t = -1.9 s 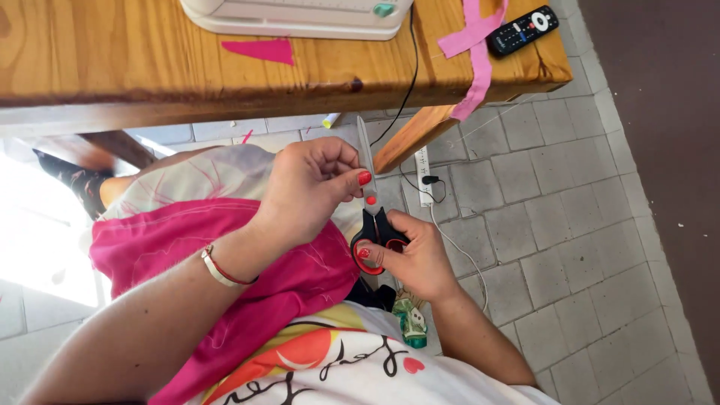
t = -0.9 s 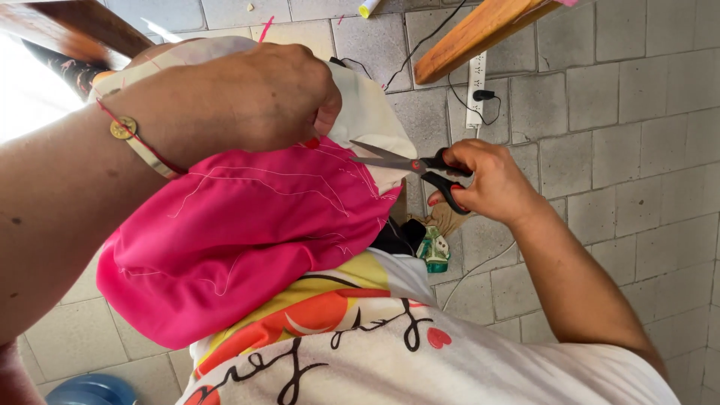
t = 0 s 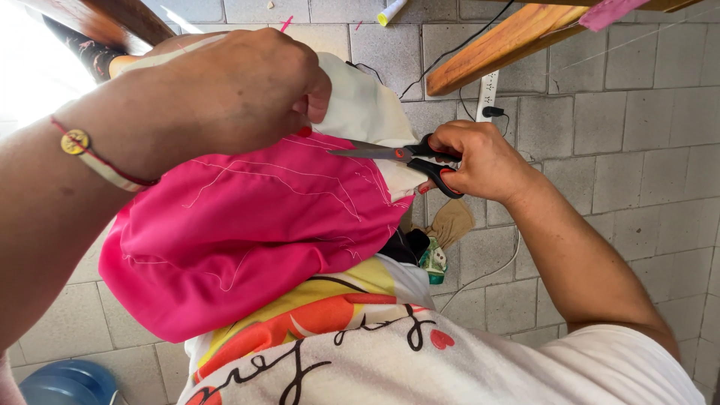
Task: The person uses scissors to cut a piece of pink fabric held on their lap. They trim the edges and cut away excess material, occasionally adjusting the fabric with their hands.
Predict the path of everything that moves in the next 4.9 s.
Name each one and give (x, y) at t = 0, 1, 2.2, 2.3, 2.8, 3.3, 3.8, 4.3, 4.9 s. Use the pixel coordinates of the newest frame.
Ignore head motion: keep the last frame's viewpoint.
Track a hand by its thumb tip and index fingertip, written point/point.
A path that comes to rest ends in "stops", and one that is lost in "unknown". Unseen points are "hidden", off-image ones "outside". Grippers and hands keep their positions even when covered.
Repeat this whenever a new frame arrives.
black and red scissors: (403, 154) (394, 148) (392, 145) (391, 144) (392, 145) (416, 147) (406, 149) (386, 139) (381, 138)
pink and cream fabric piece: (264, 214) (231, 218) (193, 219) (193, 219) (161, 219) (79, 228) (37, 239) (19, 243) (4, 240)
left hand: (290, 110)/(313, 119) (273, 129)/(286, 127) (275, 131)/(295, 134) (272, 131)/(292, 132) (249, 131)/(265, 122) (229, 123)/(234, 127) (229, 123)/(232, 129) (224, 124)/(227, 132) (217, 128)/(224, 123)
right hand: (432, 178)/(441, 157) (418, 172)/(436, 151) (435, 157)/(430, 140) (430, 158)/(428, 140) (438, 153)/(435, 145) (433, 185)/(456, 153) (423, 186)/(447, 155) (405, 178)/(429, 144) (406, 169)/(423, 147)

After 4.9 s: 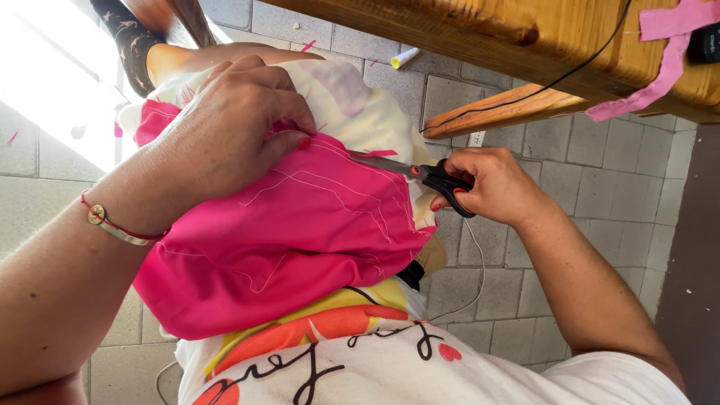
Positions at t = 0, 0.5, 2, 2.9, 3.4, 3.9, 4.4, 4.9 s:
black and red scissors: (419, 172) (407, 165) (401, 156) (400, 157) (391, 150) (386, 146) (378, 139) (364, 132)
pink and cream fabric piece: (295, 216) (285, 215) (262, 211) (255, 214) (251, 213) (247, 214) (244, 214) (236, 213)
left hand: (302, 138)/(310, 136) (284, 132)/(291, 133) (221, 123)/(229, 120) (214, 124)/(223, 122) (212, 124)/(222, 127) (210, 126)/(221, 126) (207, 124)/(219, 126) (214, 122)/(223, 122)
right hand: (436, 204)/(457, 187) (421, 203)/(447, 179) (418, 191)/(445, 176) (410, 199)/(442, 174) (408, 192)/(440, 164) (403, 192)/(438, 160) (399, 177)/(430, 154) (386, 175)/(414, 139)

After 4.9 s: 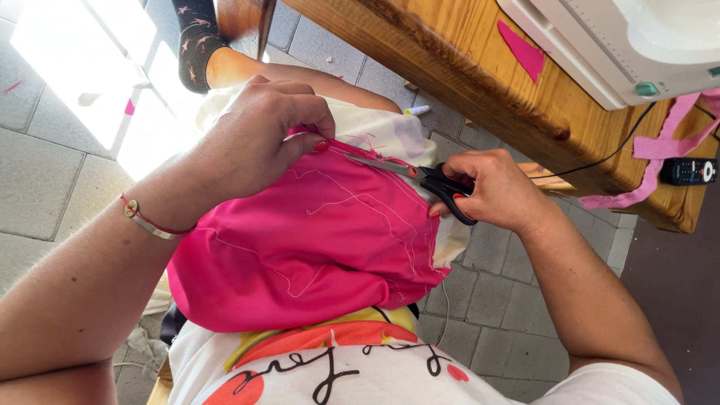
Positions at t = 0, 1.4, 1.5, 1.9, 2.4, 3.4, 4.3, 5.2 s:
black and red scissors: (417, 173) (412, 161) (411, 161) (412, 161) (408, 159) (391, 148) (379, 144) (437, 144)
pink and cream fabric piece: (315, 219) (288, 214) (287, 214) (284, 215) (284, 215) (275, 218) (275, 215) (293, 209)
left hand: (320, 138)/(329, 140) (244, 123)/(249, 119) (244, 124)/(248, 120) (241, 119)/(244, 118) (241, 121)/(244, 121) (228, 124)/(240, 124) (221, 128)/(224, 119) (242, 147)/(233, 121)
right hand: (428, 214)/(460, 190) (429, 202)/(461, 176) (429, 200)/(464, 174) (427, 204)/(457, 176) (438, 189)/(455, 177) (450, 164)/(441, 157) (405, 174)/(433, 153) (422, 173)/(433, 152)

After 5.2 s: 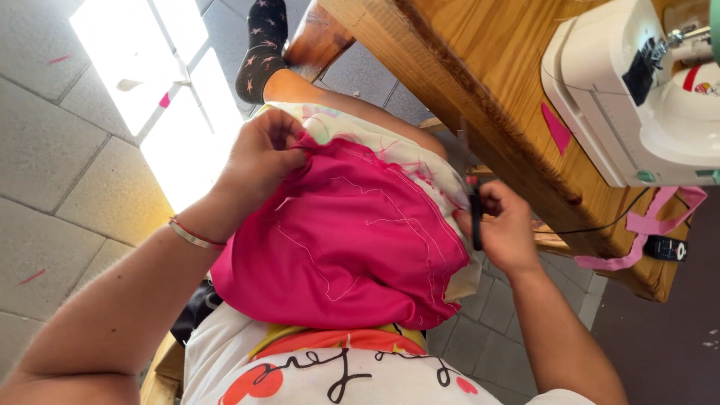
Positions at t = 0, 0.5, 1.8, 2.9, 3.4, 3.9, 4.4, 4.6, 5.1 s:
black and red scissors: (472, 189) (505, 247) (477, 274) (469, 239) (459, 235) (454, 233) (459, 235) (460, 234) (461, 226)
pink and cream fabric piece: (341, 223) (426, 228) (410, 243) (401, 242) (403, 231) (414, 230) (407, 231) stops
left hand: (307, 161)/(305, 137) (432, 161)/(458, 105) (472, 182)/(477, 187) (491, 191)/(506, 187) (412, 147)/(413, 142) (413, 141)/(428, 138) (421, 167)/(441, 157) (431, 169)/(445, 161) (430, 160)/(436, 162)
right hand: (455, 211)/(467, 195) (490, 268)/(520, 258) (470, 310)/(498, 304) (463, 278)/(497, 281) (456, 271)/(483, 271) (449, 265)/(479, 267) (453, 264)/(482, 268) (455, 264)/(480, 266) (455, 257)/(492, 262)

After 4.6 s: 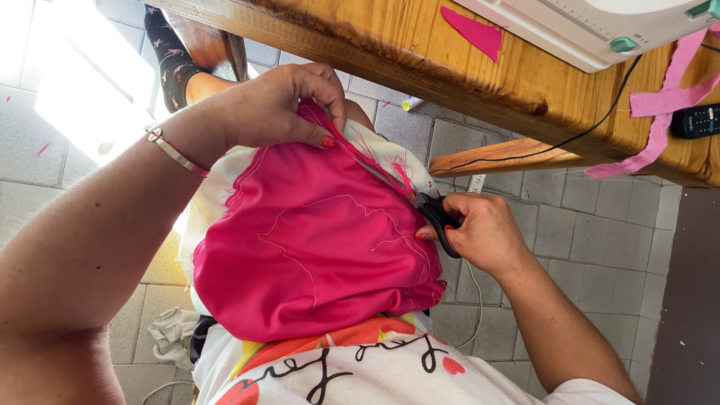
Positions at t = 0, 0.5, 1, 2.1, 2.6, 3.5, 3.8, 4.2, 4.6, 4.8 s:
black and red scissors: (415, 198) (411, 190) (410, 189) (405, 187) (398, 181) (387, 170) (385, 169) (385, 168) (396, 165) (400, 164)
pink and cream fabric piece: (317, 227) (314, 227) (311, 229) (309, 231) (305, 231) (293, 234) (289, 236) stops
left hand: (332, 145)/(343, 131) (327, 136)/(334, 136) (301, 150)/(322, 134) (303, 151)/(302, 134) (302, 151)/(296, 141) (302, 150)/(296, 142) (302, 148)/(298, 139) (300, 149)/(295, 140) (298, 143)/(297, 140) (298, 142)/(299, 140)
right hand: (416, 232)/(449, 225) (414, 225)/(458, 218) (413, 224)/(451, 220) (412, 225)/(435, 213) (406, 218)/(431, 203) (397, 208)/(422, 192) (399, 206)/(424, 194) (393, 204)/(416, 185) (401, 200)/(426, 184) (405, 197)/(431, 183)

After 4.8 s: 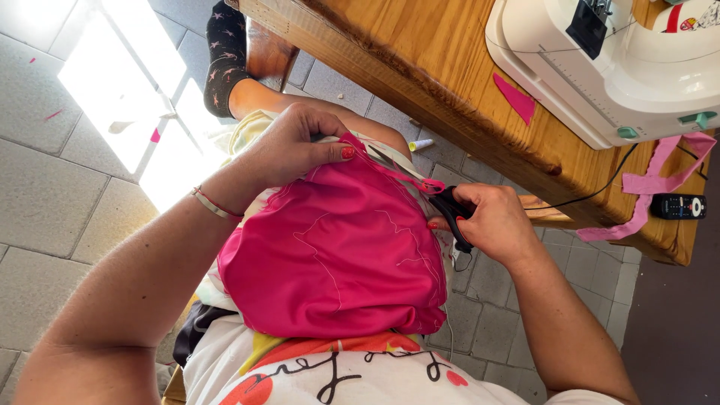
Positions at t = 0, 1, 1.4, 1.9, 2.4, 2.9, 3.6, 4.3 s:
black and red scissors: (432, 194) (408, 181) (406, 181) (403, 181) (402, 183) (405, 182) (463, 142) (509, 239)
pink and cream fabric piece: (335, 236) (336, 236) (335, 235) (336, 237) (337, 238) (337, 238) (338, 235) (351, 237)
left hand: (359, 156)/(358, 154) (351, 160)/(357, 159) (359, 161)/(359, 162) (358, 159)/(359, 163) (366, 165)/(363, 164) (368, 166)/(365, 166) (366, 148)/(370, 137) (303, 260)/(271, 226)
right hand: (432, 223)/(457, 215) (415, 208)/(433, 202) (436, 204)/(444, 206) (403, 218)/(430, 203) (402, 220)/(428, 207) (403, 218)/(432, 206) (426, 183)/(432, 172) (485, 259)/(510, 246)

